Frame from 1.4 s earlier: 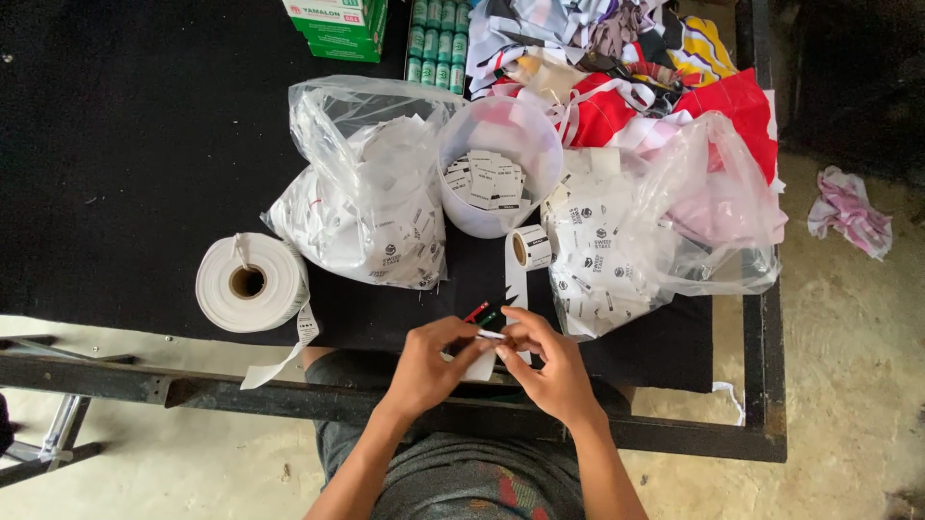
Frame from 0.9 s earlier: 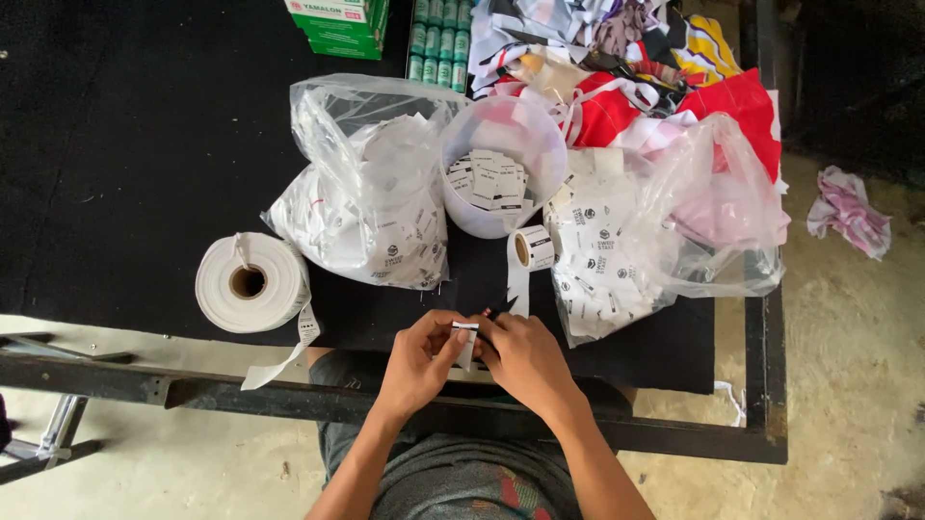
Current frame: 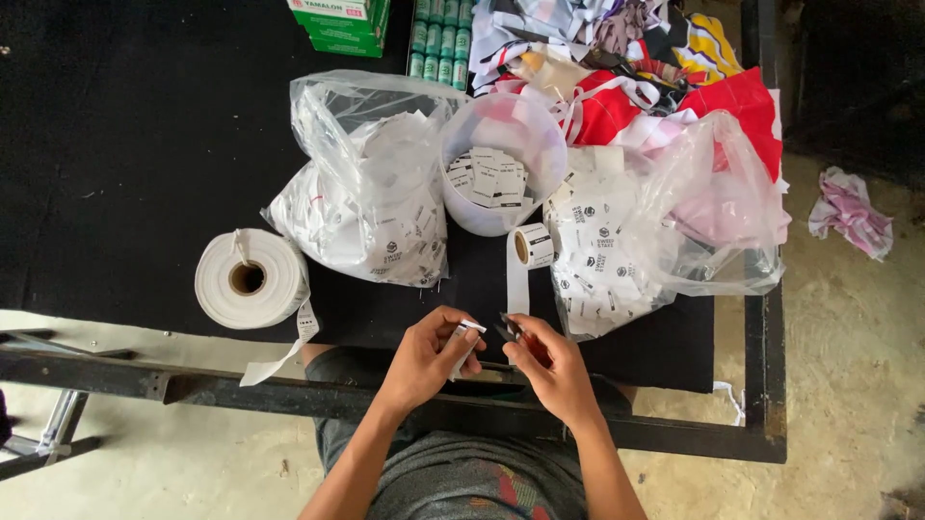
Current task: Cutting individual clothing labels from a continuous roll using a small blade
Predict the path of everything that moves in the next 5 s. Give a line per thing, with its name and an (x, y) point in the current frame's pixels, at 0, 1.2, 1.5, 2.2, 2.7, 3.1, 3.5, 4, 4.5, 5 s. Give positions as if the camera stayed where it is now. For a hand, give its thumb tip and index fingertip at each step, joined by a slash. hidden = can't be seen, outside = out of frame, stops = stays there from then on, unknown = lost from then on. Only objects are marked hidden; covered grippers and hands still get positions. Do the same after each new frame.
black and red thread snips: (513, 331) (523, 353) (521, 353) (523, 354) stops
stack of white clothing labels: (465, 341) (479, 341) (479, 343) (480, 344) (479, 344) (479, 344) (480, 345) (483, 345) (480, 347) (488, 342)
left hand: (475, 333)/(479, 330) (495, 342)/(501, 341) (497, 343)/(503, 344) (501, 343)/(506, 345) stops
right hand: (508, 346)/(508, 322) (509, 356)/(500, 337) (509, 355)/(499, 340) (507, 346)/(499, 342) stops

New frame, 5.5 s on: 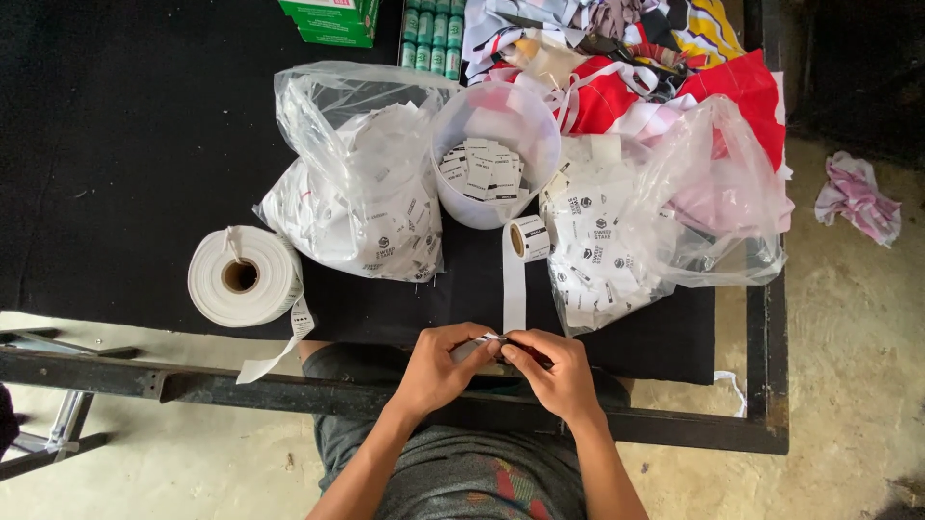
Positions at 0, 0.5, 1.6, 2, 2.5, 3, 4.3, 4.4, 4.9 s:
left hand: (501, 343)/(507, 346) (501, 346)/(507, 347) (502, 341)/(512, 345) (479, 331)/(495, 342) (484, 332)/(497, 322) (489, 340)/(489, 334) (493, 341)/(499, 337) stops

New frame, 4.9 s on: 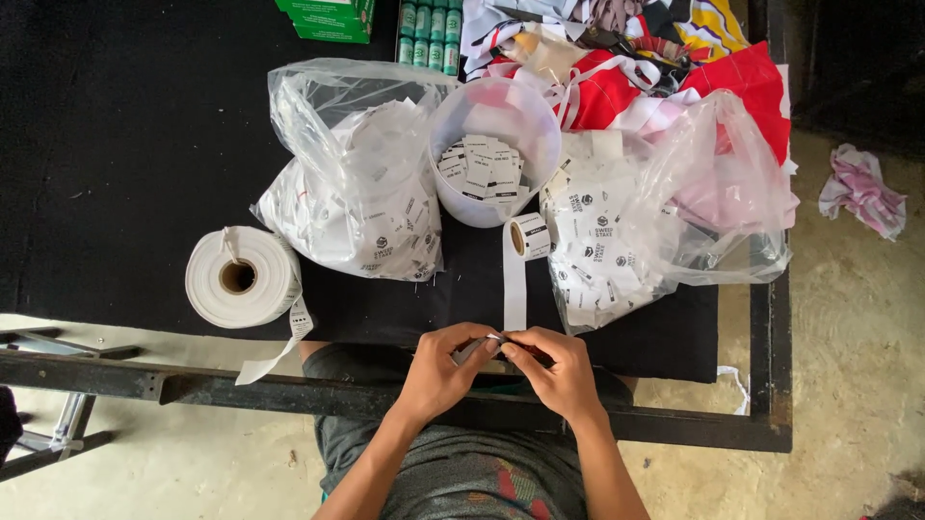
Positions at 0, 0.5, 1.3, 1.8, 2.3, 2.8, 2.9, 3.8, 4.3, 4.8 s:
stack of white clothing labels: (488, 341) (490, 339) (492, 339) (493, 341) (495, 340) (494, 341) (494, 341) (490, 354) (494, 359) (496, 347)
right hand: (506, 339)/(498, 342) (506, 338)/(499, 339) (503, 341)/(500, 338) (500, 342)/(496, 335) (500, 341)/(496, 338) (499, 344)/(496, 338) (499, 341)/(496, 337) (510, 337)/(508, 326) (510, 337)/(505, 346) (515, 332)/(512, 341)

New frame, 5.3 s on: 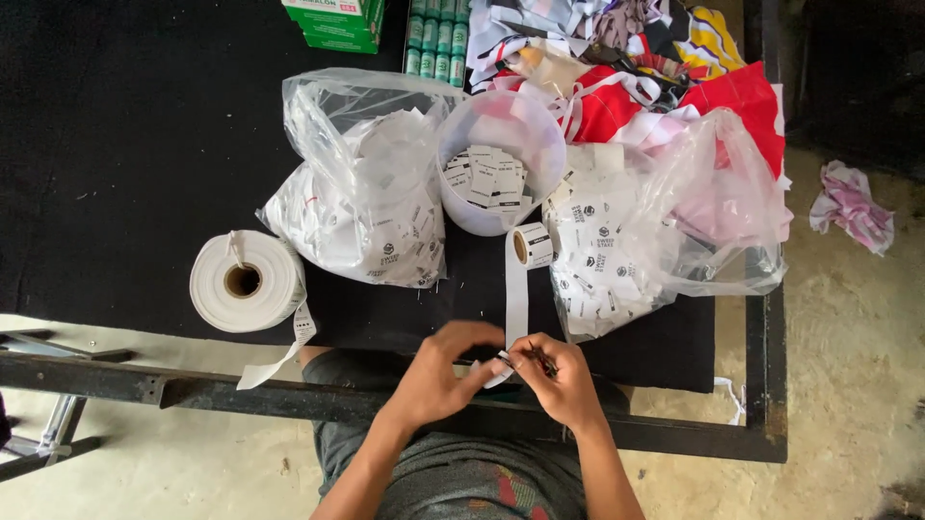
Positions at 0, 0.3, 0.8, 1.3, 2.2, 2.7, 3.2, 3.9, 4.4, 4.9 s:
black and red thread snips: (542, 360) (554, 360) (594, 338) (592, 339) (594, 345) (582, 350) (531, 351) (571, 362) (579, 367) (582, 370)
stack of white clothing labels: (500, 368) (502, 352) (494, 184) (507, 173) hidden hidden hidden hidden hidden hidden
left hand: (506, 366)/(503, 344) (499, 361)/(500, 348) (508, 182)/(515, 175) (498, 151)/(492, 158) (518, 253)/(481, 280) (511, 362)/(513, 353) (503, 360)/(505, 365) (521, 355)/(519, 354) (508, 320)/(507, 314) (519, 354)/(520, 355)
right hand: (514, 357)/(512, 365) (528, 350)/(520, 358) (576, 328)/(573, 329) (575, 328)/(573, 326) (576, 328)/(585, 354) (569, 332)/(587, 363) (528, 359)/(509, 307) (550, 345)/(578, 379) (555, 346)/(579, 386) (553, 351)/(579, 391)

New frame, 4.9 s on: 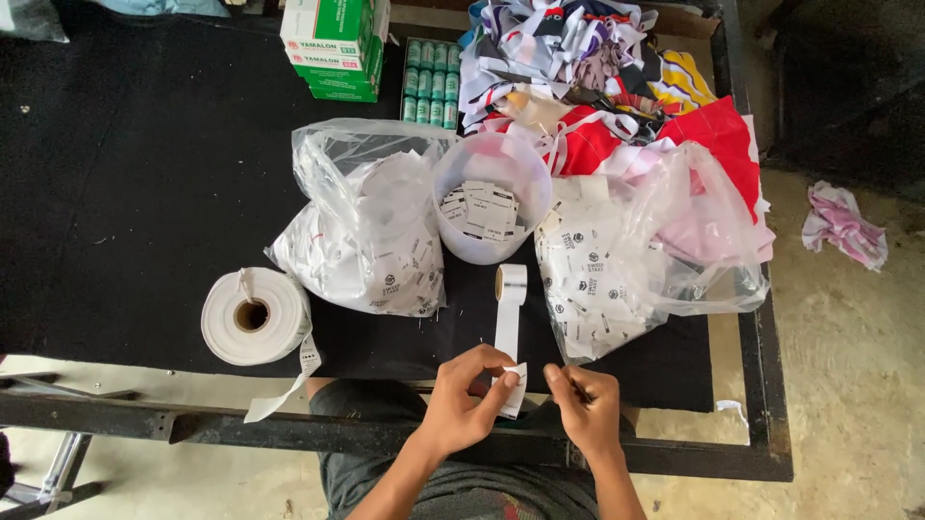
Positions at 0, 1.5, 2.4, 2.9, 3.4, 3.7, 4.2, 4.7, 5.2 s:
black and red thread snips: (578, 390) (537, 385) (545, 389) (540, 392) (540, 392) (536, 392) (538, 394) stops
left hand: (514, 374)/(516, 376) (501, 373)/(503, 364) (500, 375)/(502, 365) (500, 376)/(503, 369) (498, 376)/(502, 371) (496, 374)/(502, 372) (498, 375)/(500, 372) (498, 373)/(499, 362) (496, 375)/(497, 369)
right hand: (549, 372)/(576, 411) (509, 383)/(504, 366) (513, 380)/(507, 368) (510, 380)/(505, 375) (512, 382)/(507, 379) (508, 383)/(506, 378) (509, 384)/(505, 376) (512, 383)/(509, 378) (512, 381)/(509, 368)

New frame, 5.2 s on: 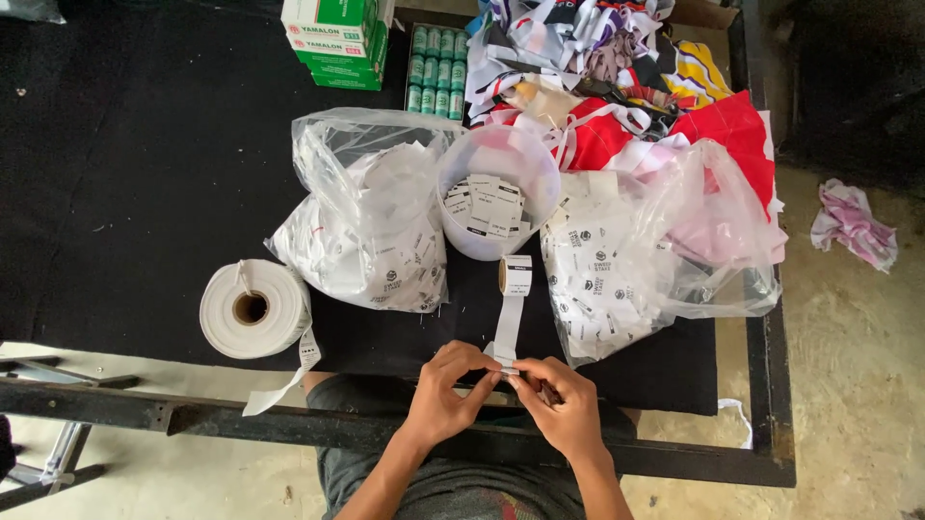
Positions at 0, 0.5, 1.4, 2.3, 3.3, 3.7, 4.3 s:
black and red thread snips: (546, 391) (545, 391) (529, 379) (517, 381) (523, 395) (535, 392) (529, 382)
right hand: (514, 381)/(511, 367) (515, 379)/(510, 374) (511, 386)/(508, 375) (518, 382)/(532, 404) (511, 395)/(537, 414) (532, 386)/(553, 411) (529, 384)/(550, 402)

